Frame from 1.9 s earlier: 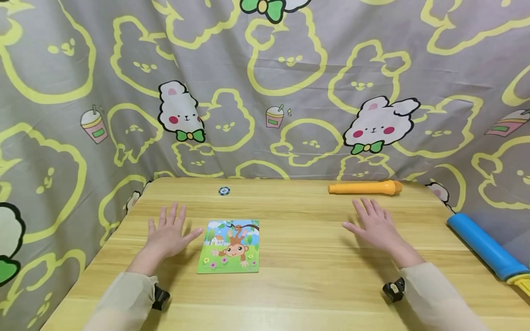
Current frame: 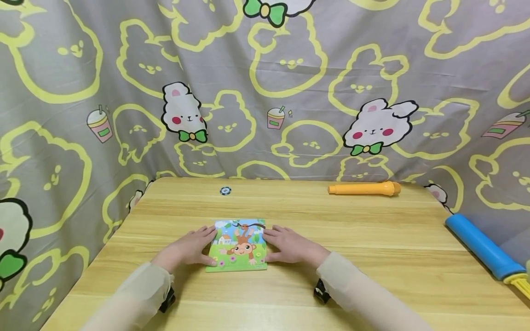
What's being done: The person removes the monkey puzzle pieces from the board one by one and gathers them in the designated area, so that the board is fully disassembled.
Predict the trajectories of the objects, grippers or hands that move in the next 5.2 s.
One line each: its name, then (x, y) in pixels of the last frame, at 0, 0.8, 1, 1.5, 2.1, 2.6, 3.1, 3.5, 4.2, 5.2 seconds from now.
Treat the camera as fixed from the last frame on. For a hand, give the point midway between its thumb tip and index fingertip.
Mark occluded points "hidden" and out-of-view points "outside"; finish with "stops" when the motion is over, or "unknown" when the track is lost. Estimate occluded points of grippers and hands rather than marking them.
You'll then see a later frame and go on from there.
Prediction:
monkey puzzle board: (238, 245) (287, 254) (293, 257) stops
corner puzzle piece with cloud and treetop: (225, 228) (270, 237) (276, 238) (275, 238) (275, 238) (275, 238) (274, 238) (274, 237) (274, 238) (335, 224)
puzzle piece with branch and monkey tail: (240, 227) (286, 235) (291, 237) stops
corner puzzle piece with branch and sky: (256, 228) (302, 236) (308, 239) stops
puzzle piece with house and grass: (223, 243) (271, 252) (276, 253) stops
puzzle piece with monkey face: (238, 245) (287, 254) (293, 257) stops
left hand: (217, 249) (265, 258) (271, 261) (268, 245) stops
right hand: (263, 248) (312, 258) (318, 260) (311, 249) (277, 240) (273, 242) (273, 243) (273, 242) (276, 232) (341, 219)

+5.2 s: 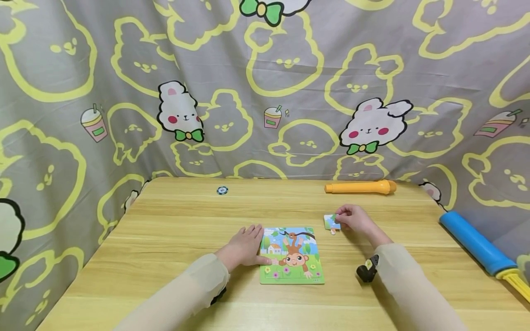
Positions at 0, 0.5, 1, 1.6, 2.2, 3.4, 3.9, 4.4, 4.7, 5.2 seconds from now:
puzzle piece with branch and monkey tail: (289, 235) (289, 235) (289, 235) (289, 235) (289, 235) (289, 235) (291, 233) (303, 225) (330, 218) (360, 222)
right hand: (338, 217) (337, 220) (337, 220) (310, 219) (283, 242) (281, 243) (287, 236) (309, 222) (338, 212) (368, 217)

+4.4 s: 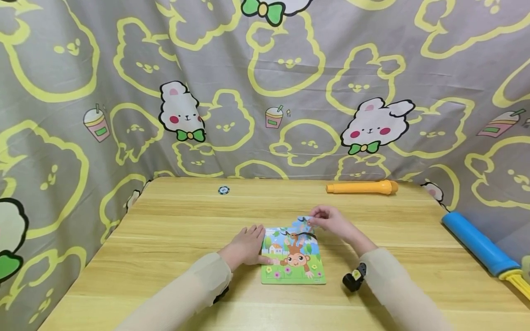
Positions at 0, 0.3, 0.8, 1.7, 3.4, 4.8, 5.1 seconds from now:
puzzle piece with branch and monkey tail: (304, 225) (331, 218) (361, 222) (367, 225) stops
right hand: (310, 222) (339, 213) (369, 217) (374, 221) (302, 245) (300, 237) (308, 234)

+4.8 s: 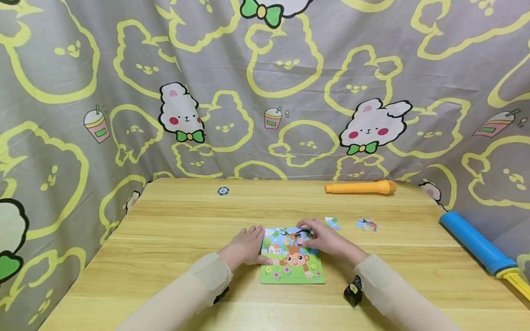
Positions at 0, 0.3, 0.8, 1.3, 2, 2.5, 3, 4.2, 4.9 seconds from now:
corner puzzle piece with branch and sky: (307, 234) (307, 233) (329, 217) (387, 211) (403, 224) stops
right hand: (300, 237) (307, 233) (337, 215) (395, 209) (413, 224) (416, 225) unknown

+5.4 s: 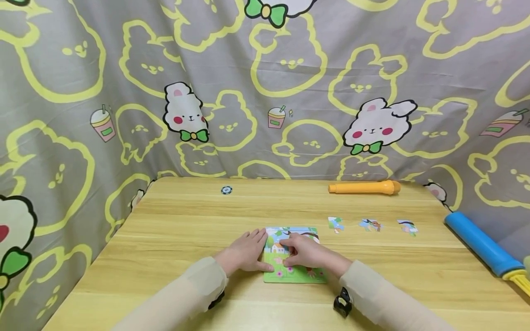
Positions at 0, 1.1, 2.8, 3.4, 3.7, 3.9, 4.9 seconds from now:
puzzle piece with house and grass: (278, 252) (279, 249) (344, 252) stops
right hand: (281, 255) (283, 248) (350, 248) (348, 247) (339, 240) (331, 238) (293, 253)

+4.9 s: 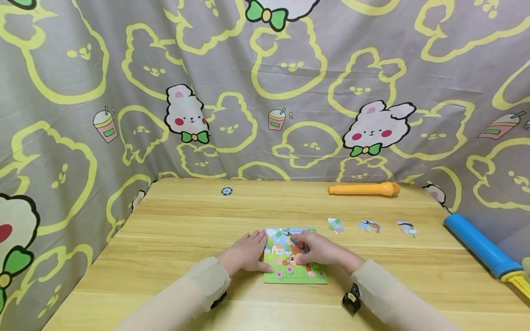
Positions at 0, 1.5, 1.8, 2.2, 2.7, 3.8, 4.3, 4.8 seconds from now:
puzzle piece with monkey face: (295, 254) (299, 250) (308, 247) (342, 241) (376, 249) (384, 256) stops
right hand: (293, 253) (304, 242) (314, 238) (348, 233) (383, 243) (387, 250) (362, 238) (326, 246)

